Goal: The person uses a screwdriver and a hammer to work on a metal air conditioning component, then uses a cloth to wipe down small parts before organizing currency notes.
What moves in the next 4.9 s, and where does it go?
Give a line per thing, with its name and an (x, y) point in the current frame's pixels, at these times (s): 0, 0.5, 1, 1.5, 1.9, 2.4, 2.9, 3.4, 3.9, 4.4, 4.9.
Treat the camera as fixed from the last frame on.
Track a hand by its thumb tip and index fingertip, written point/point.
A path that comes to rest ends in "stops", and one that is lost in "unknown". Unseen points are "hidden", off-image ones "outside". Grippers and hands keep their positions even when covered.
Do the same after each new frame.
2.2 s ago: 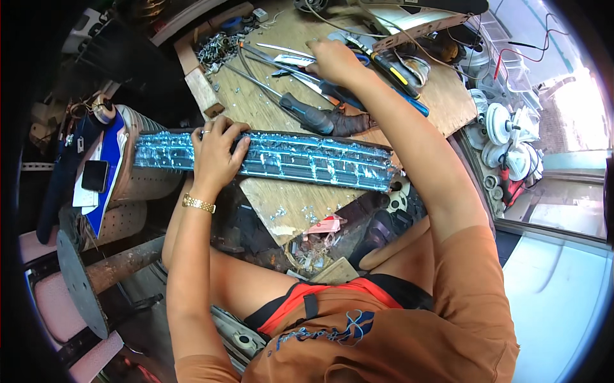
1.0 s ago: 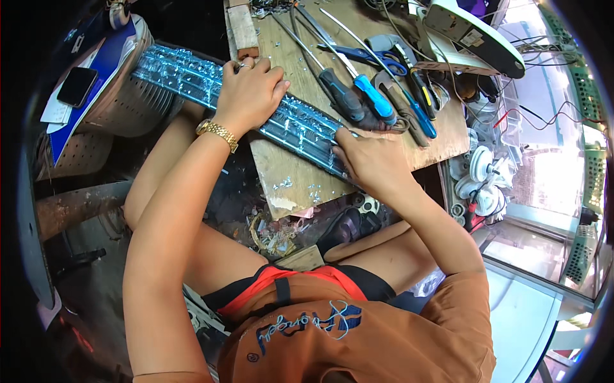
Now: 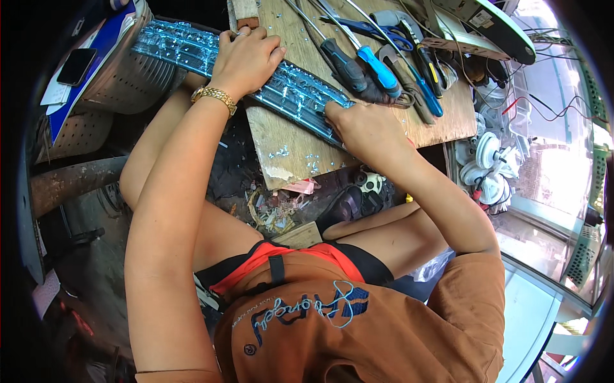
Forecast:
blue finned air conditioner coil: (249, 76) (267, 84) (278, 86) (278, 82) (274, 77) (265, 75) (268, 80) (278, 84) (283, 86) (280, 89) (268, 88)
red utility knife: (410, 143) (431, 166) hidden hidden hidden (402, 141) (413, 151) (447, 187) (456, 206) (455, 129) (435, 108)
right hand: (335, 123)/(341, 120) (371, 145)/(372, 141) (396, 167)/(399, 166) (406, 176)/(412, 175) (366, 126)/(375, 114) (331, 112)/(332, 104) (347, 129)/(346, 124) (393, 161)/(393, 157) (410, 179)/(411, 173) (418, 105)/(423, 97) (353, 65)/(362, 53)

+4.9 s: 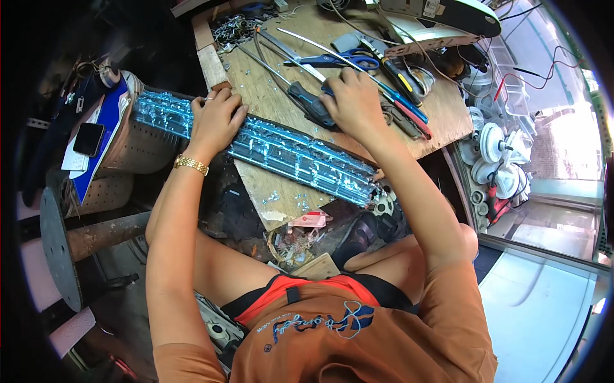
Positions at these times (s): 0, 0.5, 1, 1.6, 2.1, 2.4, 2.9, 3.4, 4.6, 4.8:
blue finned air conditioner coil: (254, 141) (269, 144) (281, 148) (282, 150) (278, 149) (277, 147) (276, 149) (274, 147) stops
long screwdriver with dark teal handle: (292, 87) (368, 96) (427, 252) (423, 246) (414, 251) (416, 254) (408, 255) stops
left hand: (245, 108)/(238, 106) (319, 176)/(315, 133) (366, 206)/(348, 159) (369, 208)/(343, 162) (365, 208)/(342, 158) (366, 206)/(344, 158) (367, 210)/(346, 161) (356, 204)/(344, 157) (356, 205)/(347, 155) (358, 209)/(347, 158)
right hand: (321, 102)/(328, 87) (377, 119)/(381, 102) (445, 276)/(441, 257) (441, 268)/(435, 248) (430, 273)/(422, 264) (432, 277)/(427, 263) (422, 278)/(416, 265) (428, 280)/(421, 266) (428, 274)/(422, 263) (425, 273)/(420, 261)

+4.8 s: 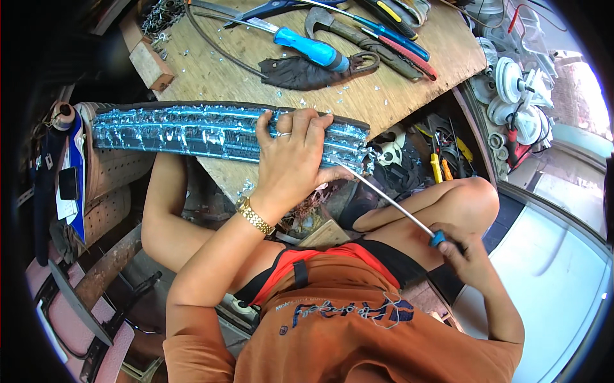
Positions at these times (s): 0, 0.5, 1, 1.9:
long screwdriver with dark teal handle: (420, 225) (416, 224) (407, 220) (397, 233)
left hand: (350, 178)/(325, 118) (340, 168)/(322, 113) (346, 173)/(320, 115) (333, 165)/(307, 113)
right hand: (438, 247)/(432, 231) (437, 247)/(429, 234) (426, 240)/(416, 232) (414, 253)/(411, 234)

